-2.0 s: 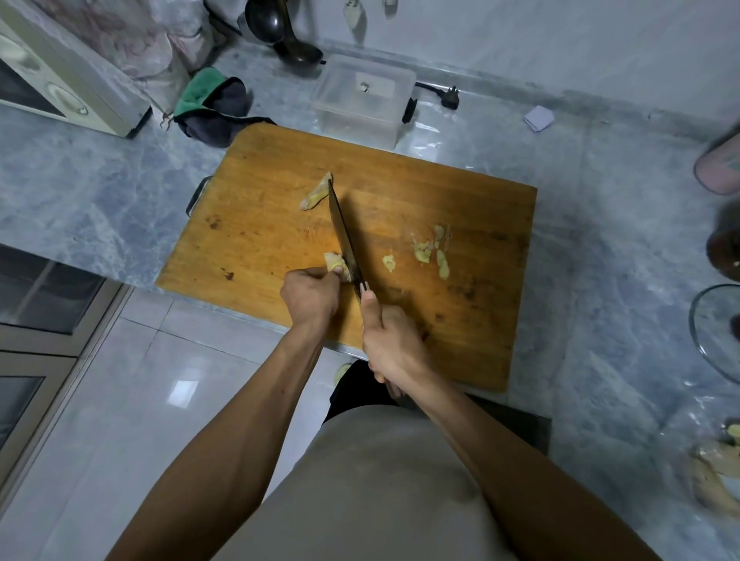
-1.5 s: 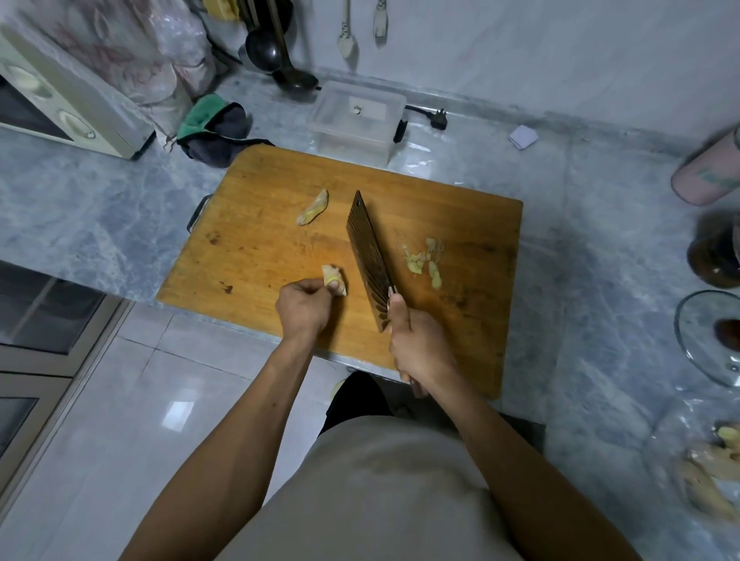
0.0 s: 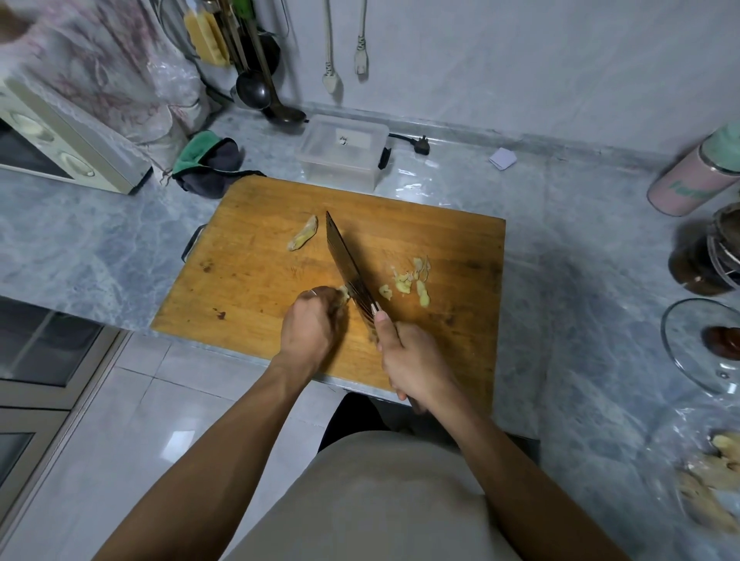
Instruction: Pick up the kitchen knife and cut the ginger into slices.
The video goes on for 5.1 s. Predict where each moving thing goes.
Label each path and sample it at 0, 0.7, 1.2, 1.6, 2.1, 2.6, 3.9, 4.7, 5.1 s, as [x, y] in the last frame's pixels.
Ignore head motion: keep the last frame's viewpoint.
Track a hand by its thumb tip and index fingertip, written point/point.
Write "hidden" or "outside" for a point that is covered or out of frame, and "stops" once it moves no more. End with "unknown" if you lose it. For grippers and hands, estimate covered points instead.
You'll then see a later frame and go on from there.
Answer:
kitchen cleaver: [351, 274] [346, 272] [351, 270] [376, 266] [396, 275] [387, 275] [345, 281] stops
left hand: [335, 306]/[339, 299] [337, 303]/[337, 291] [332, 305]/[334, 292] [335, 304]/[334, 291] [337, 309]/[334, 296] [333, 298]/[327, 297] [337, 292]/[332, 299] stops
right hand: [381, 309]/[381, 354] [369, 303]/[372, 349] [372, 297]/[372, 347] [396, 297]/[392, 343] [416, 296]/[412, 345] [410, 303]/[406, 350] [373, 311]/[385, 364] stops

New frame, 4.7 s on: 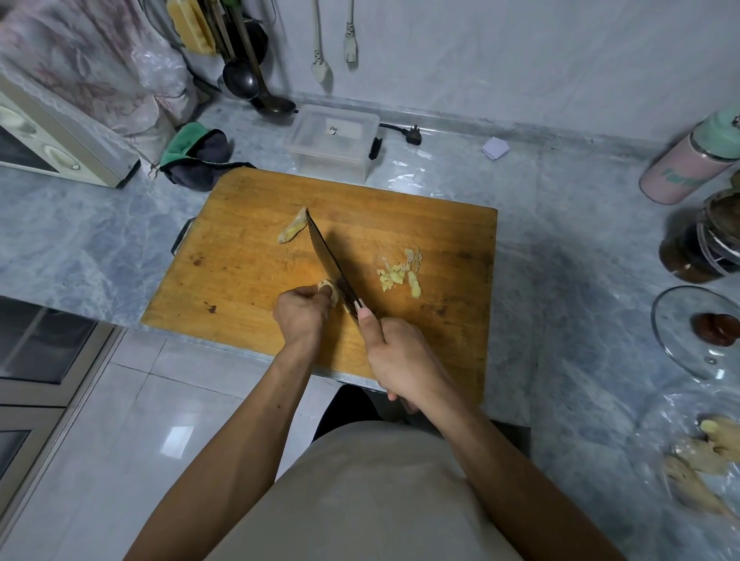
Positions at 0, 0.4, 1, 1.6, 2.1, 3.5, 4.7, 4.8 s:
kitchen cleaver: [335, 271] [332, 272] [327, 266] [347, 267] [334, 269] [369, 265] [404, 269] [401, 266]
right hand: [365, 305]/[373, 357] [364, 306]/[373, 357] [351, 303]/[354, 350] [368, 300]/[368, 347] [357, 306]/[360, 358] [387, 295]/[383, 344] [425, 288]/[418, 334] [420, 286]/[417, 334]

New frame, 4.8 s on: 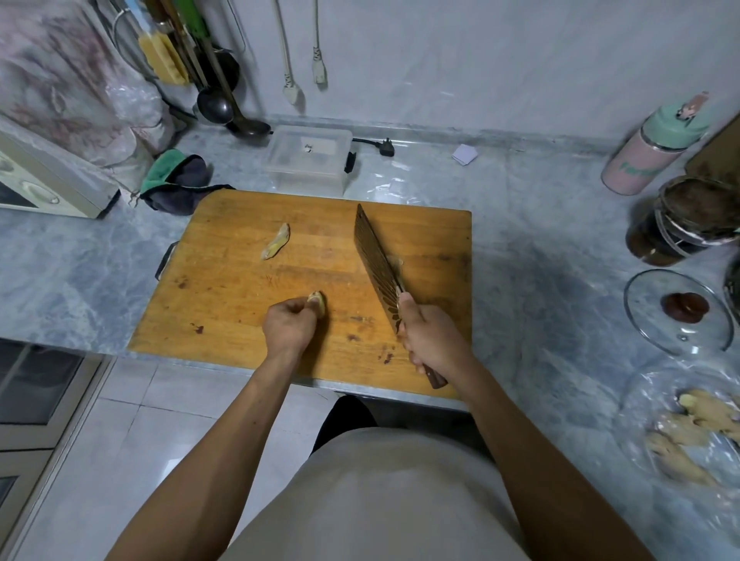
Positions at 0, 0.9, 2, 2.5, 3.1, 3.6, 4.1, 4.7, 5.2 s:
kitchen cleaver: [380, 271] [297, 227] [295, 226] [301, 239] [309, 247] [319, 246] [329, 257] [307, 265] [273, 260]
stubby ginger chunk: [317, 303] [228, 258] [261, 287] [292, 270] [297, 270] [297, 281] [305, 294] [311, 295] [284, 289]
left hand: [316, 297]/[319, 305] [232, 253]/[222, 251] [271, 289]/[260, 275] [283, 272]/[286, 274] [292, 274]/[288, 260] [292, 291]/[289, 274] [309, 308]/[309, 306] [311, 294]/[303, 290] [283, 293]/[280, 279]
right hand: [400, 288]/[401, 335] [318, 256]/[344, 288] [312, 256]/[328, 291] [317, 268]/[329, 302] [327, 277]/[335, 309] [343, 264]/[349, 300] [356, 276]/[365, 309] [348, 283]/[367, 317] [314, 274]/[341, 304]

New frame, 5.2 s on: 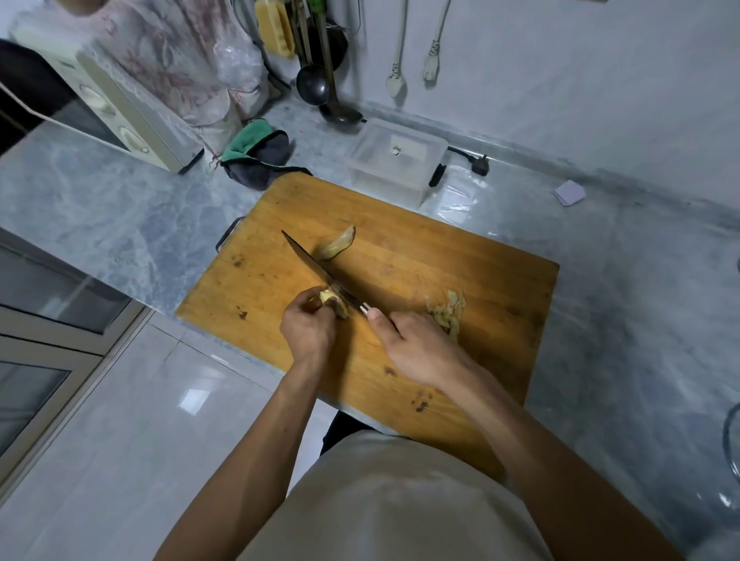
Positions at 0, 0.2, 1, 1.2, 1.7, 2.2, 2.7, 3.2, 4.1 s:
kitchen cleaver: [331, 280] [334, 284] [337, 269] [325, 281] [323, 275] [319, 273] stops
left hand: [331, 306]/[332, 290] [334, 298]/[332, 290] [327, 292]/[324, 281] [318, 305]/[323, 287] [311, 320]/[325, 292] [311, 321]/[326, 296] [312, 317]/[323, 295] [318, 309]/[324, 293] [316, 309]/[324, 290]
right hand: [369, 306]/[389, 346] [373, 311]/[388, 354] [376, 300]/[393, 334] [368, 311]/[373, 331] [364, 301]/[384, 342] [357, 297]/[378, 344] [357, 299]/[376, 343] [353, 295]/[373, 333] [357, 291]/[377, 328]

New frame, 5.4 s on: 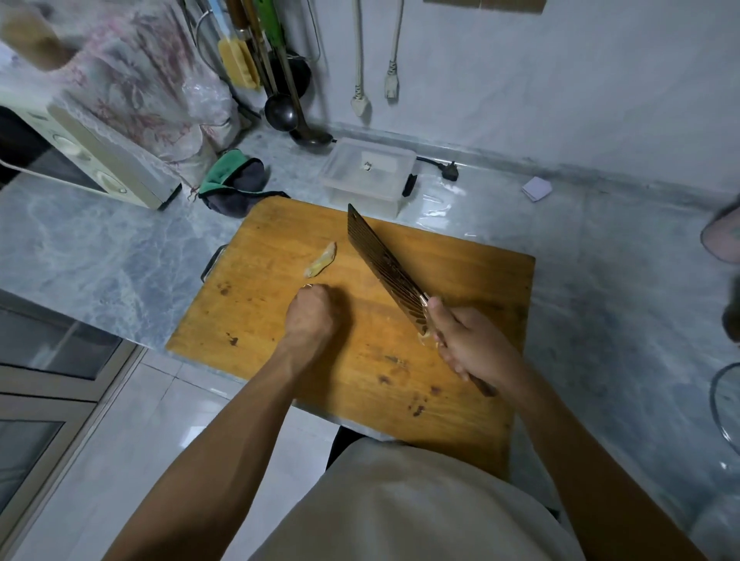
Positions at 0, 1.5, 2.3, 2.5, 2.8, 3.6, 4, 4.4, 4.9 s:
kitchen cleaver: [391, 274] [297, 306] [292, 308] [293, 308] [292, 310] [288, 306] [290, 303] stops
stubby ginger chunk: [310, 287] [307, 326] stops
left hand: [327, 304]/[330, 303] [316, 324]/[302, 323] [301, 329]/[295, 320] [299, 330]/[295, 319] [299, 330]/[296, 319] [298, 330]/[296, 320] [299, 332]/[298, 319] [299, 327]/[296, 318] [302, 324]/[298, 317]
right hand: [428, 297]/[435, 342] [339, 321]/[367, 360] [341, 325]/[370, 363] [340, 325]/[369, 363] [340, 323]/[369, 360] [333, 324]/[361, 362] [334, 318]/[364, 357] stops

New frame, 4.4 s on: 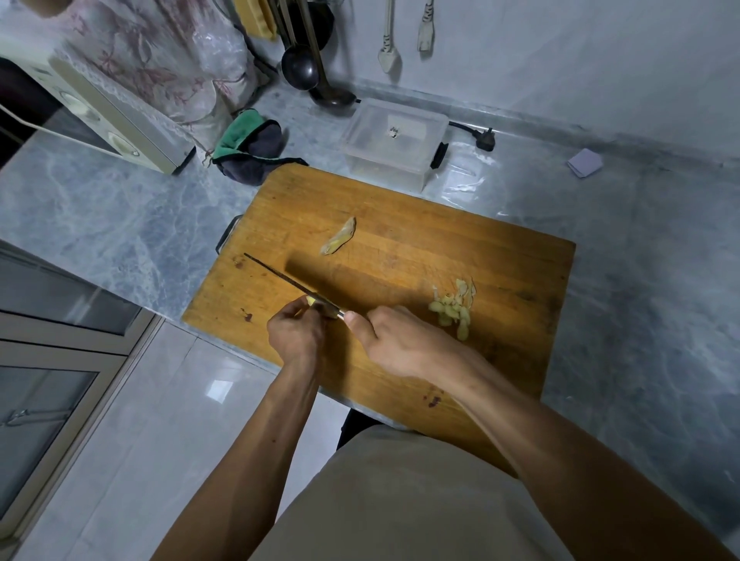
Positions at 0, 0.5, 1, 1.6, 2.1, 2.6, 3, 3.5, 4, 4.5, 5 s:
right hand: [346, 307]/[374, 347] [349, 303]/[377, 343] [353, 303]/[377, 345] [359, 309]/[386, 355] [357, 316]/[387, 358] [348, 317]/[377, 360] [345, 314]/[374, 355] [346, 304]/[376, 346] [343, 307]/[371, 345] [349, 299]/[374, 347] [341, 311]/[369, 356]

